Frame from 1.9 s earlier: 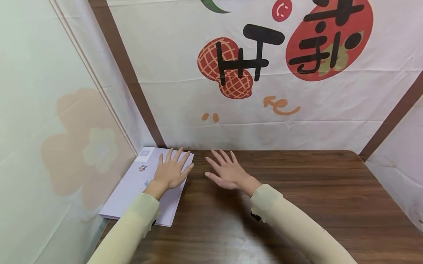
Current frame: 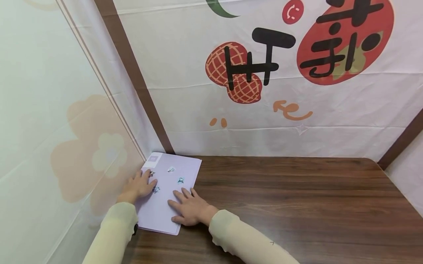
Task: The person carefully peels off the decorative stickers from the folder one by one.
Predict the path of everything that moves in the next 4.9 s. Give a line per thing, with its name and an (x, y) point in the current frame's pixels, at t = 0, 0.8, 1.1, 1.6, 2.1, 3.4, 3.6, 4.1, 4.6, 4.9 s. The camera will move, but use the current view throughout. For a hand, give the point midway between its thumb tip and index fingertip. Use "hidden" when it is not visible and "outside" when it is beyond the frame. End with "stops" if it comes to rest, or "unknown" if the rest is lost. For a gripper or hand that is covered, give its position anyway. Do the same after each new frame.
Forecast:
lavender folder: (165, 191) (169, 194) (171, 194) (181, 194) (189, 194) (214, 198) (218, 198) (224, 198) (230, 200) (232, 200)
left hand: (143, 175) (148, 182) (151, 182) (159, 184) (165, 186) (188, 190) (191, 191) (197, 191) (201, 193) (202, 193)
right hand: (161, 210) (169, 209) (172, 209) (183, 210) unknown

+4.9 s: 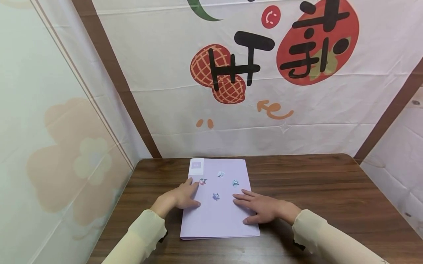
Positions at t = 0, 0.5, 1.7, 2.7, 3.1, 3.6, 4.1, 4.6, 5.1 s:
lavender folder: (219, 197) (226, 196) hidden (246, 190) stops
teal cartoon sticker: (235, 183) (235, 183) (235, 183) (235, 183) (235, 183) (235, 183) (235, 183) (235, 183) (259, 173)

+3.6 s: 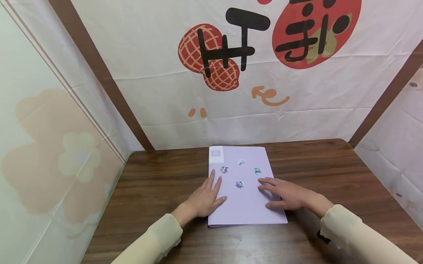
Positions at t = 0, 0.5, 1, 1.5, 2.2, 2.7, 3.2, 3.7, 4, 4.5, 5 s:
right hand: (253, 196) (252, 171) (251, 169) stops

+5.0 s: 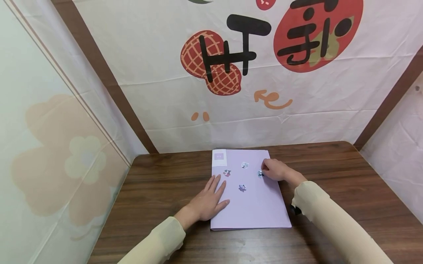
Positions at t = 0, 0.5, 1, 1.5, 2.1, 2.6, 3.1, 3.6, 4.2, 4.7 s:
teal cartoon sticker: (261, 174) (261, 174) (261, 174) (260, 175) (261, 174) (260, 175) (261, 175) (262, 175) (271, 171) (286, 167)
left hand: (218, 190) (220, 192) (224, 200) (225, 203) unknown
right hand: (254, 170) (254, 171) (253, 170) (254, 170) (254, 170) (254, 170) (255, 170) (256, 170) (264, 168) (280, 165)

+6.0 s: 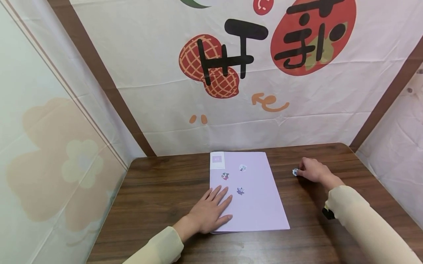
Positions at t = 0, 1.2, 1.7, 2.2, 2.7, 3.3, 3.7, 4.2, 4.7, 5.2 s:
right hand: (289, 171) (263, 163) (247, 164) (237, 167) stops

